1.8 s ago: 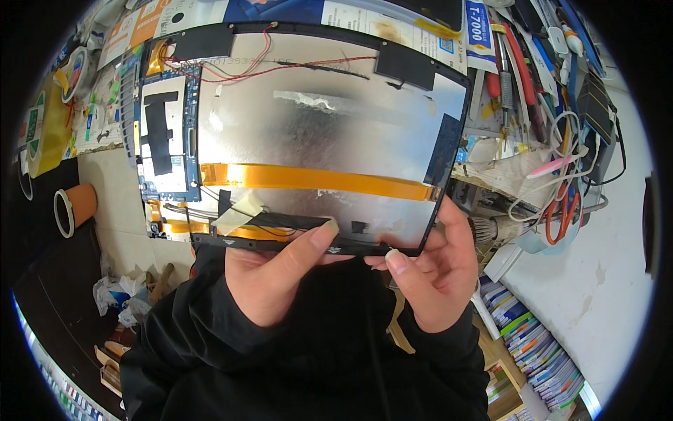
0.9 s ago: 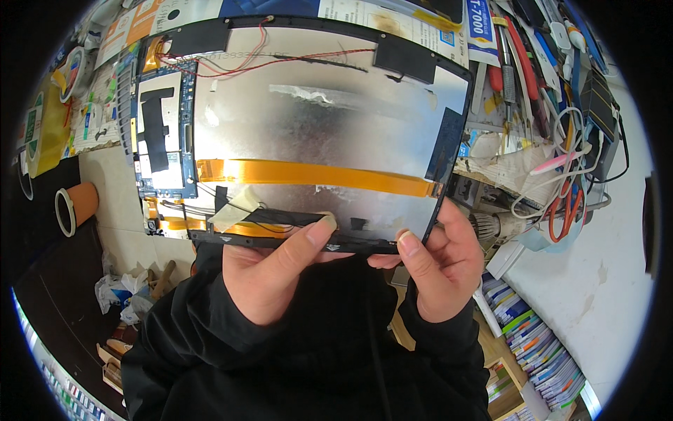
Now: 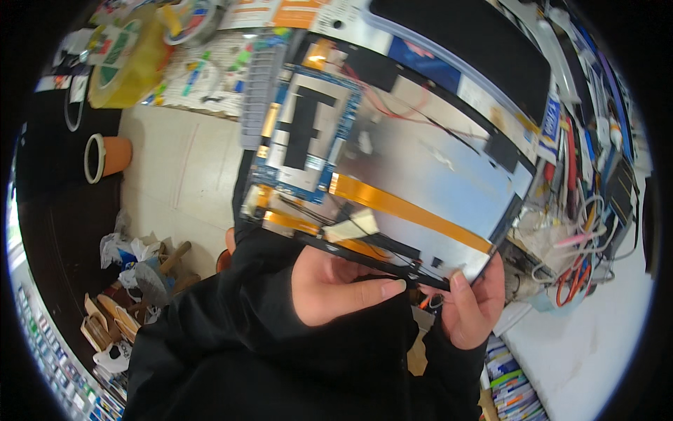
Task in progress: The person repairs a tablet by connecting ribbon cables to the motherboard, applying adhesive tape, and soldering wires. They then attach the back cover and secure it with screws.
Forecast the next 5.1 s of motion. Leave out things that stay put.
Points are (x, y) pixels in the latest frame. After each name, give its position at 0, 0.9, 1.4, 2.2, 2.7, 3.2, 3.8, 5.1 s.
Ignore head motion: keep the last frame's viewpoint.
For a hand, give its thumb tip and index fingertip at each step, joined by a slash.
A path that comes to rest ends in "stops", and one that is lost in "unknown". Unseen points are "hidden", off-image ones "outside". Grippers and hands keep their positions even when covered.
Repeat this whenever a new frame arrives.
opened tablet with blue motherboard: (394, 174) (363, 224) (336, 250) (357, 239) (356, 232) (361, 225) (356, 220) (360, 224)
metal tweezers: hidden hidden hidden (578, 223) (465, 273) (404, 257) (400, 252) (400, 258)
long orange ribbon cable: (415, 214) (344, 288) (297, 278) (331, 282) (329, 278) (332, 271) (327, 265) (332, 269)
left hand: (388, 293)/(406, 240) (231, 219)/(266, 178) (267, 197)/(289, 185) (305, 191)/(344, 196) (321, 179)/(356, 194) (329, 191)/(356, 203) (328, 188)/(357, 202) (331, 193)/(357, 191)
right hand: (459, 274)/(472, 233) (507, 326)/(442, 258) (409, 339)/(407, 321) (572, 245)/(580, 222) (433, 278)/(448, 235) (377, 257)/(367, 222) (374, 251)/(363, 215) (375, 261)/(363, 227)

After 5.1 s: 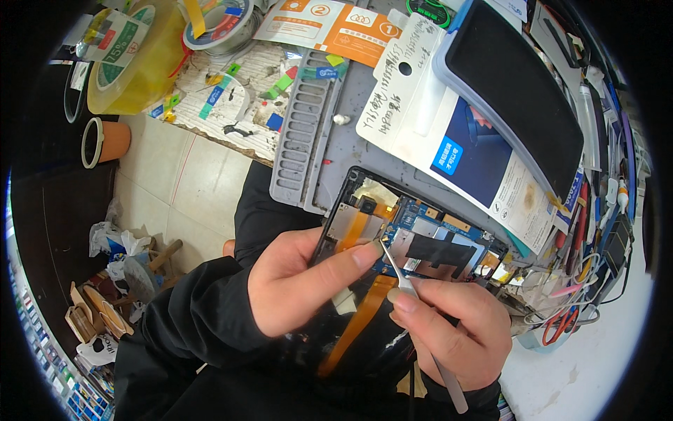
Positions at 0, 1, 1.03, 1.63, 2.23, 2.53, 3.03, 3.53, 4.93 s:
metal tweezers: (424, 324) (424, 324) (424, 324) (424, 324) (426, 324) (500, 346) (494, 273) (494, 266) (492, 267)
left hand: (364, 254)/(384, 246) (363, 248)/(380, 251) (363, 248)/(381, 250) (362, 250)/(380, 250) (365, 247)/(382, 251) (371, 251)/(386, 257) (376, 244)/(389, 263) (376, 250)/(396, 253) (369, 245)/(387, 261)
right hand: (397, 320)/(395, 297) (392, 315)/(398, 300) (392, 315)/(398, 300) (391, 315)/(395, 303) (401, 317)/(399, 299) (499, 361)/(487, 307) (492, 262)/(474, 239) (492, 247)/(472, 233) (496, 238)/(466, 233)

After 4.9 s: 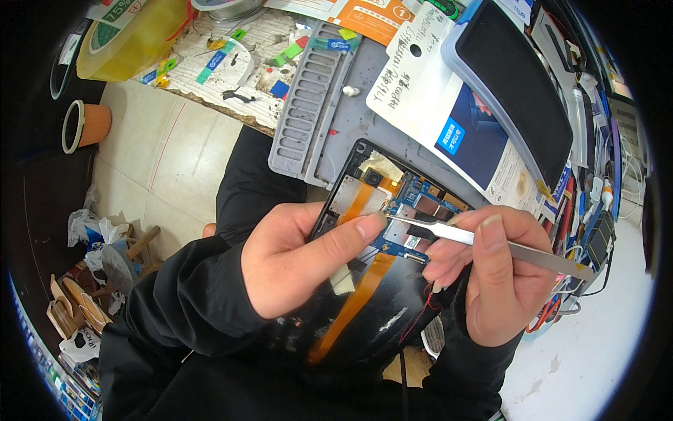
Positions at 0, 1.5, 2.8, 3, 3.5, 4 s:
metal tweezers: (492, 245) (491, 244) (454, 189) (457, 189) (466, 198) (459, 195)
left hand: (369, 222)/(384, 240) (367, 219)/(369, 243) (372, 231)/(377, 242) (379, 236)/(368, 259) (386, 244)/(361, 270) (384, 246)/(359, 272)
right hand: (497, 217)/(465, 212) (460, 236)/(453, 223) (406, 224)/(427, 228) (411, 228)/(428, 231) stops

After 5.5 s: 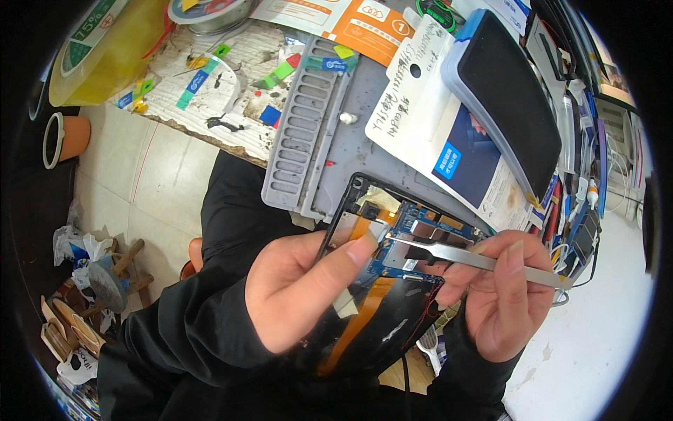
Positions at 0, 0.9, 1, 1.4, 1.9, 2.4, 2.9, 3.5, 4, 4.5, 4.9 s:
metal tweezers: (478, 261) (481, 260) (481, 260) (481, 260) (481, 262) (488, 232) (484, 212) (476, 212) (538, 305) (474, 333) (443, 307)
left hand: (361, 243)/(383, 257) (374, 247)/(372, 264) (374, 247)/(372, 265) (375, 249)/(377, 264) (375, 248)/(370, 268) (377, 244)/(364, 272) (379, 244)/(372, 264) (377, 245)/(381, 257) (373, 296)/(371, 280) (341, 310)/(348, 283) (344, 304)/(349, 275)
right hand: (520, 246)/(481, 245) (519, 248)/(476, 249) (519, 249)/(476, 248) (518, 248)/(477, 247) (524, 252)/(487, 251) (416, 248)/(430, 250) (410, 241)/(427, 248) (408, 244)/(425, 247) (509, 284)/(506, 273) (535, 322)/(483, 312) (479, 306)/(445, 292)

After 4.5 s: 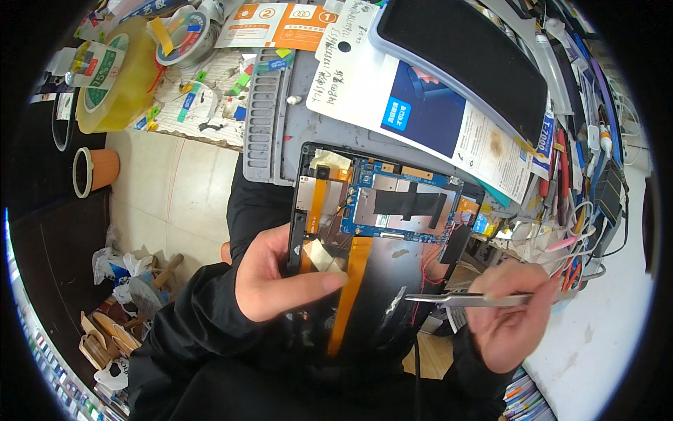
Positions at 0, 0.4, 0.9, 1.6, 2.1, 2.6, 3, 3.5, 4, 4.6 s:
metal tweezers: (478, 300) (445, 275) (450, 276) (460, 271) (455, 261) (456, 258) (457, 257) (457, 259) (461, 263) (414, 350)
long orange ribbon cable: (348, 297) (347, 297) (352, 295) (381, 308) (365, 293) stops
left hand: (334, 279)/(342, 254) (336, 273)/(343, 247) (340, 258)/(346, 237) (339, 289)/(341, 253) (351, 273)/(355, 236) (356, 266)/(357, 227) (354, 267)/(357, 230) (361, 290)/(362, 230) (363, 283)/(354, 225) (368, 279)/(365, 233)
right hand: (550, 284)/(486, 275) (483, 271)/(446, 259) (494, 265)/(449, 266) (506, 256)/(470, 265) (500, 246)/(461, 255) (496, 241)/(458, 253) (496, 240)/(459, 247) (499, 246)/(457, 255) (508, 254)/(468, 259) (397, 318)/(403, 301)

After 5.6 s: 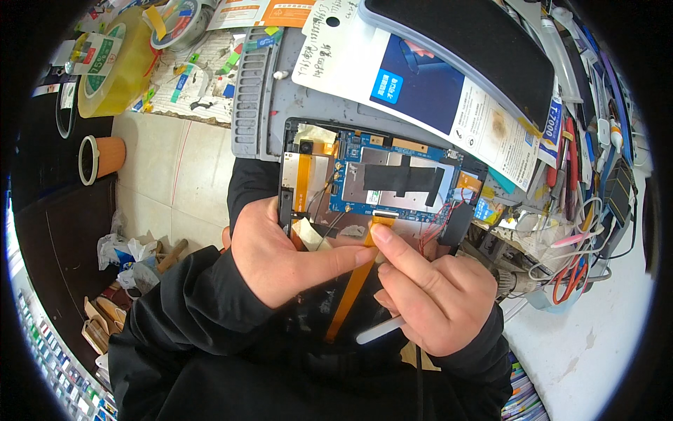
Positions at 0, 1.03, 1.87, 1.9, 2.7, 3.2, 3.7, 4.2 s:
opened tablet with blue motherboard: (373, 229) (374, 231) (371, 233) (371, 233) (364, 269) (364, 276) (381, 274) (387, 211)
metal tweezers: (402, 321) (385, 311) (450, 346) (452, 344) (480, 314) (505, 319) (508, 269) (470, 306)
long orange ribbon cable: (356, 281) (355, 280) (358, 279) (357, 279) (355, 290) (352, 316) (349, 308) (363, 208)
left hand: (364, 260)/(361, 213) (365, 254)/(360, 214) (361, 258)/(359, 216) (359, 260)/(358, 217) (310, 323)/(317, 291) (315, 345)/(309, 343) (297, 324)/(308, 296) (152, 190)/(305, 184)
right hand: (386, 284)/(395, 267) (406, 268)/(402, 258) (455, 283)/(454, 264) (479, 275)/(486, 250) (450, 301)/(454, 271) (414, 324)/(548, 235) (466, 258)/(498, 191) (455, 279)/(445, 266)

